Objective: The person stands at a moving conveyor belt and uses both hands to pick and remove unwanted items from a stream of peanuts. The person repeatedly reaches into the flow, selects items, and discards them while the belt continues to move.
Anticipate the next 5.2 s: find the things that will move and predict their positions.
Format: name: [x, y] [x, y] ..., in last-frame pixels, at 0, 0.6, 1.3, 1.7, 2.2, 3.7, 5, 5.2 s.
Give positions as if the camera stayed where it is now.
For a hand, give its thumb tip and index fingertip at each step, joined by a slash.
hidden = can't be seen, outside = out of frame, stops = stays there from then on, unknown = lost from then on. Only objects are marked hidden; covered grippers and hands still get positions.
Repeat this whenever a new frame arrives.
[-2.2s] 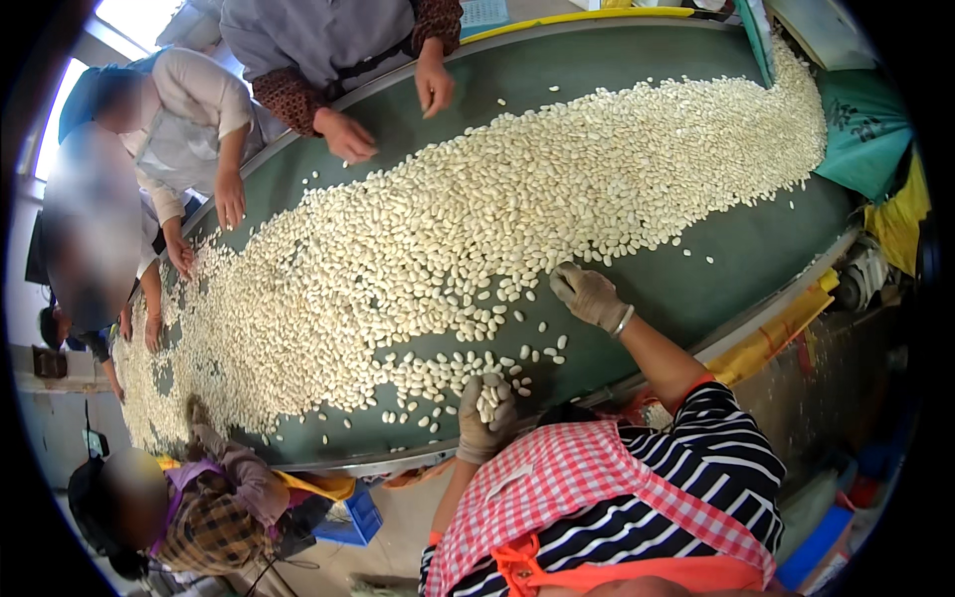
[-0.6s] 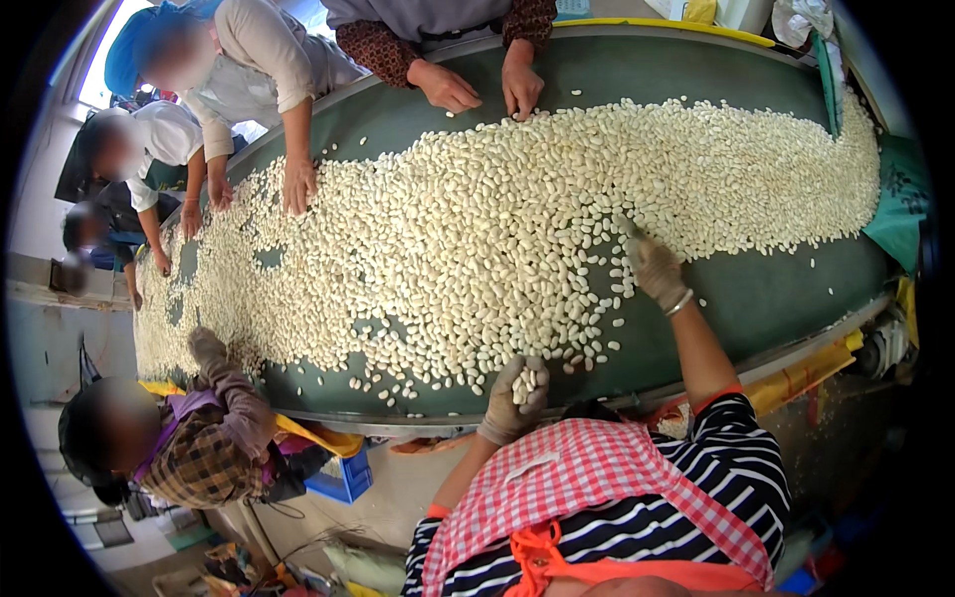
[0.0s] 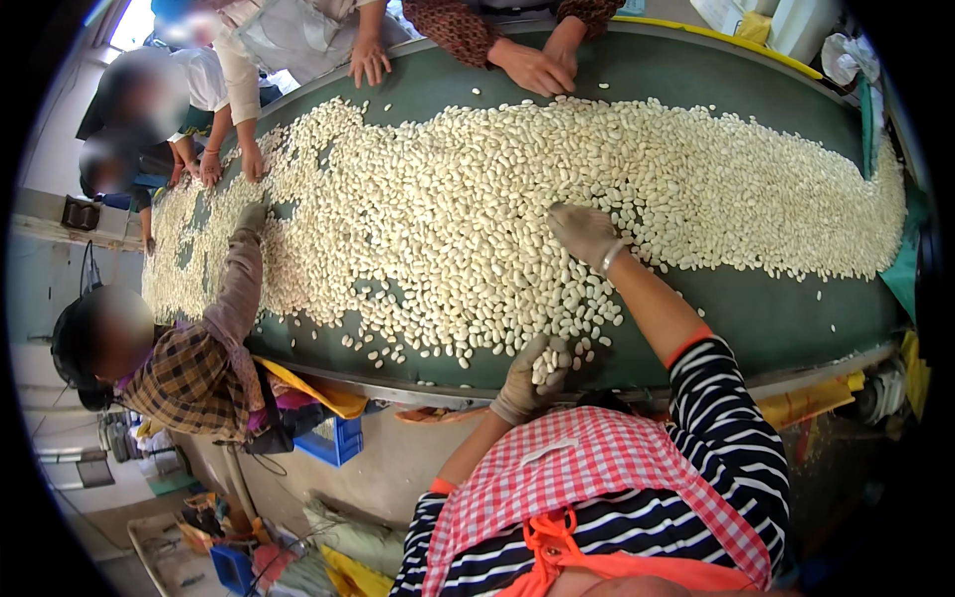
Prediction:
handful of pale peanuts: [545, 366] [577, 367] [608, 367] [626, 366] [651, 365] [715, 361] [759, 356] [767, 355]
left hand: [541, 333]/[560, 355] [572, 337]/[595, 348] [606, 335]/[625, 352] [619, 337]/[639, 348] [643, 337]/[661, 347] [708, 334]/[723, 344] [754, 331]/[767, 340] [764, 330]/[774, 341]
right hand: [558, 222]/[563, 223] [608, 246]/[603, 252] [684, 237]/[673, 239] [684, 236]/[689, 234] [663, 215]/[661, 208] [734, 208]/[729, 204] [794, 225]/[789, 244] [804, 236]/[803, 235]

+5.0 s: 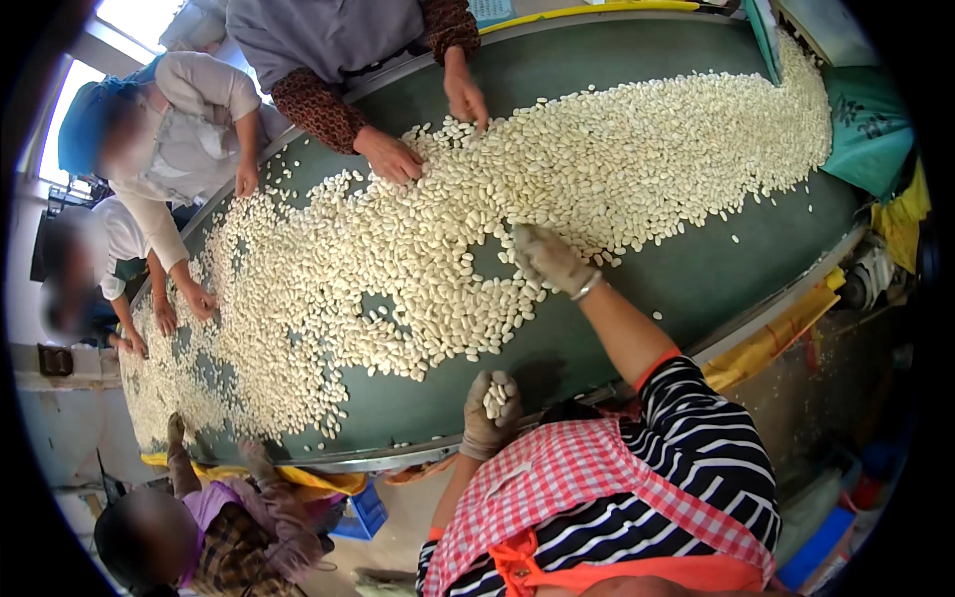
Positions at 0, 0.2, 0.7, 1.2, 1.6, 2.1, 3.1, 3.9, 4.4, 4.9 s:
handful of pale peanuts: [494, 400] [509, 396] [533, 388] [563, 377] [590, 366] [603, 361] hidden hidden hidden hidden
left hand: [481, 375]/[502, 380] [497, 369]/[518, 376] [520, 362]/[541, 370] [549, 350]/[572, 356] [572, 343]/[594, 348] [587, 336]/[609, 340] [688, 323]/[686, 314] [734, 323]/[727, 323] [657, 236]/[641, 235] [636, 204]/[644, 212]
right hand: [518, 230]/[522, 254] [574, 223]/[583, 218] [617, 205]/[612, 227] [580, 226]/[583, 231] [649, 143]/[640, 141] [541, 265]/[535, 261] [671, 308]/[652, 305] [762, 407]/[765, 401] [819, 285]/[811, 279] [777, 267]/[773, 264]

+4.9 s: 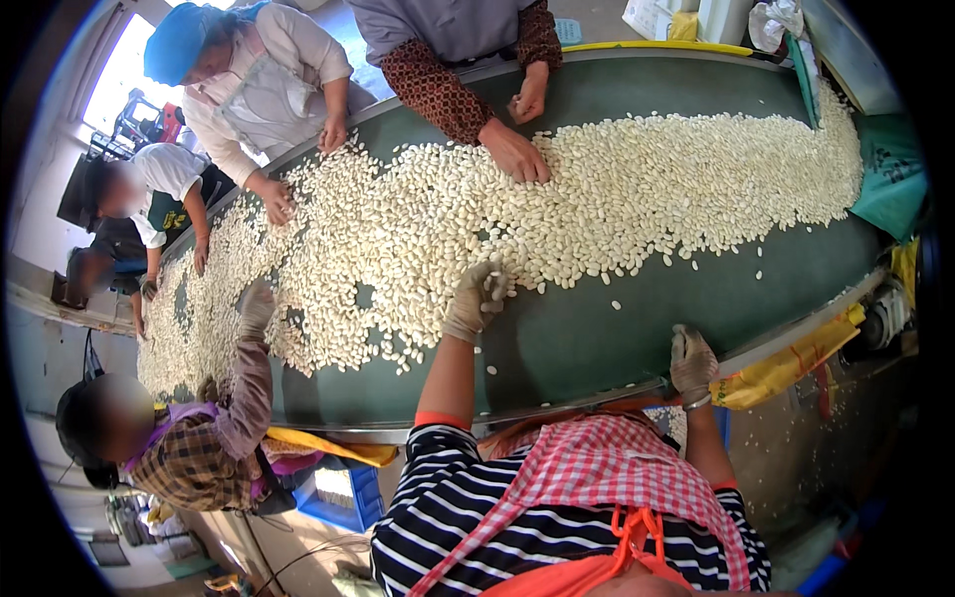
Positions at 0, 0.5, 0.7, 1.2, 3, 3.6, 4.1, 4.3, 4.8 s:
left hand: [489, 259]/[500, 267] [508, 242]/[498, 242] [516, 223]/[525, 229] [555, 240]/[542, 238] [651, 221]/[651, 240] [667, 230]/[660, 228] [690, 223]/[674, 223] [687, 238]/[674, 238] [681, 200]/[673, 190]
right hand: [679, 336]/[679, 330] [696, 330]/[697, 325] [704, 331]/[705, 325] [719, 324]/[717, 317] [686, 253]/[684, 249] [730, 252]/[725, 253] [732, 240]/[728, 245] [720, 215]/[717, 214] [752, 259]/[747, 256]

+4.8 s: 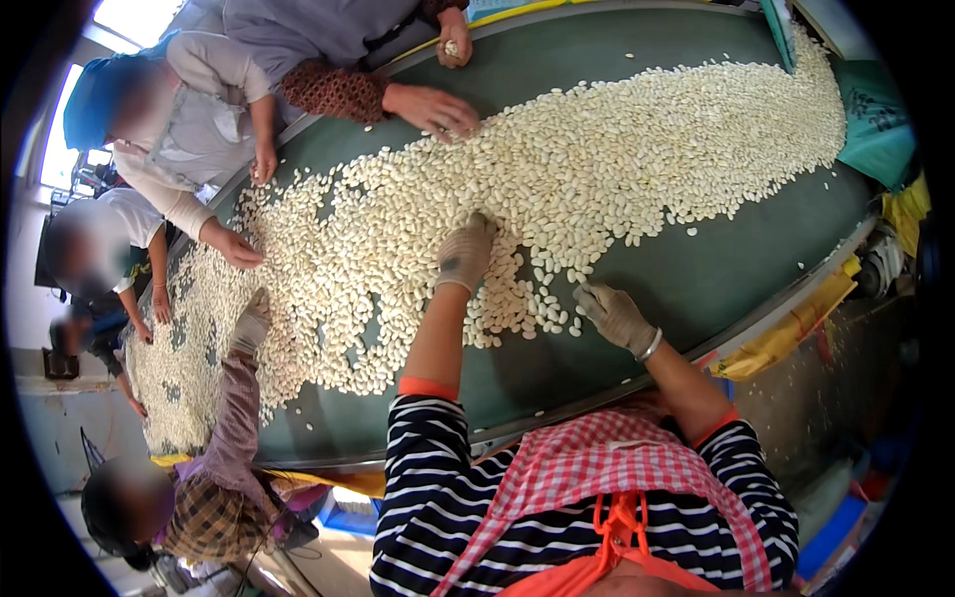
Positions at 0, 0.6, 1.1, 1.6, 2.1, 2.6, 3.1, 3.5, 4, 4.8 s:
handful of pale peanuts: hidden [647, 284] [698, 309] [717, 302] [723, 290] [740, 286] [752, 279] [765, 273] [775, 254] [797, 252]
left hand: [487, 232]/[481, 220] [635, 242]/[625, 242] [567, 215]/[559, 214] [687, 253]/[674, 246] [692, 217]/[685, 221] [681, 231]/[674, 226] [697, 222]/[682, 221] [717, 201]/[705, 193] [796, 238]/[790, 228] [699, 255]/[689, 250]
right hand: [581, 298]/[581, 292] [664, 268]/[658, 276] [703, 283]/[697, 296] [723, 277]/[717, 291] [731, 270]/[719, 274] [745, 263]/[735, 269] [756, 257]/[747, 263] [768, 251]/[759, 256] [782, 242]/[778, 247] [799, 232]/[795, 238]

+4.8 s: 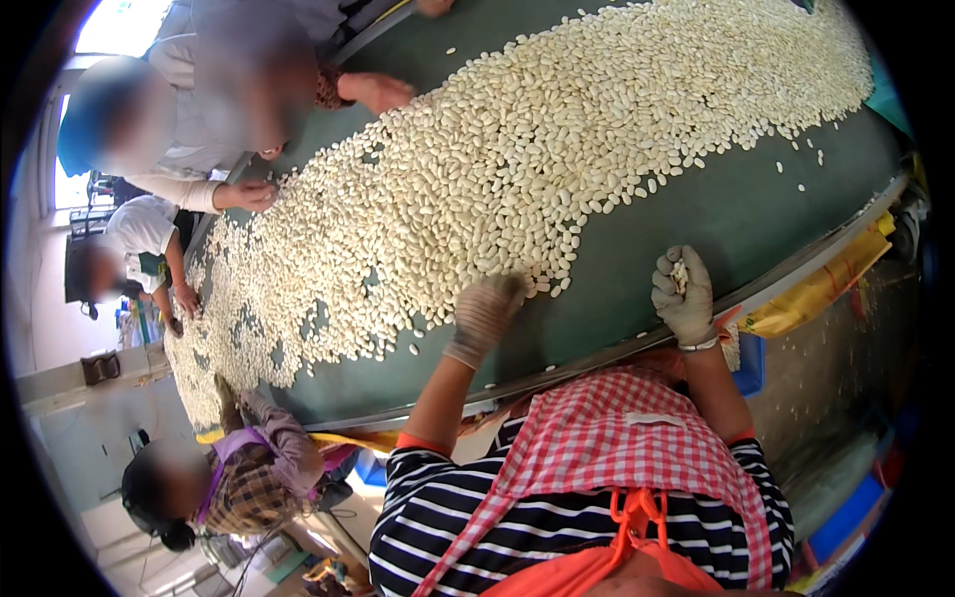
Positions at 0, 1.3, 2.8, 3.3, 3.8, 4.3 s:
handful of pale peanuts: [679, 278] [734, 249] [780, 227] [795, 218] [807, 212] [816, 205]
left hand: [514, 283]/[504, 277] [479, 173]/[467, 168] [521, 193]/[511, 181] [508, 165]/[515, 177] [575, 188]/[574, 190] [652, 150]/[637, 149]
right hand: [689, 247]/[678, 257] [738, 223]/[732, 233] [782, 201]/[777, 211] [797, 194]/[792, 203] [807, 187]/[802, 196] [817, 182]/[813, 191]

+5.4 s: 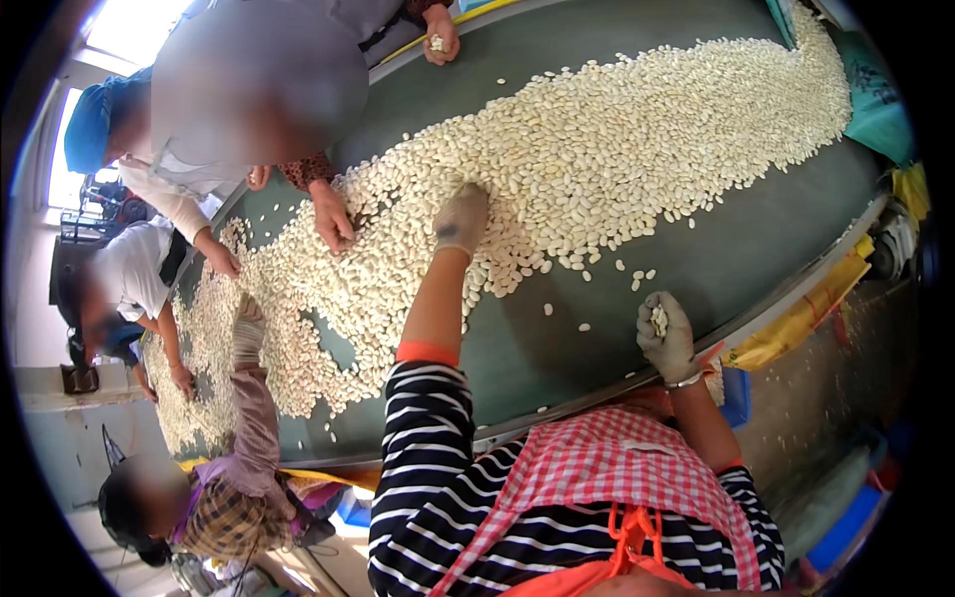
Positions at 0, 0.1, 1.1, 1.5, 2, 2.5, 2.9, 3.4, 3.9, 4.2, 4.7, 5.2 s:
handful of pale peanuts: [660, 319] [664, 318] [728, 287] [735, 278] [755, 278] [767, 267] [776, 262] [786, 256] [796, 247] [803, 243] [810, 238] [819, 231]
left hand: [482, 199]/[475, 196] [484, 208]/[478, 204] [586, 211]/[567, 175] [627, 280]/[613, 267] [578, 225]/[582, 226] [571, 197]/[574, 196] [576, 190]/[557, 195] [645, 176]/[624, 174] [654, 180]/[647, 180] [679, 115]/[667, 113] [682, 110]/[680, 116] [735, 173]/[723, 166]
right hand: [667, 293]/[660, 305] [669, 292]/[662, 303] [736, 264]/[730, 270] [740, 256]/[735, 263] [760, 255]/[754, 262] [770, 246]/[766, 253] [778, 240]/[775, 247] [789, 234]/[784, 241] [798, 226]/[793, 233] [805, 222]/[800, 229] [811, 218]/[807, 225] [818, 213]/[816, 218]

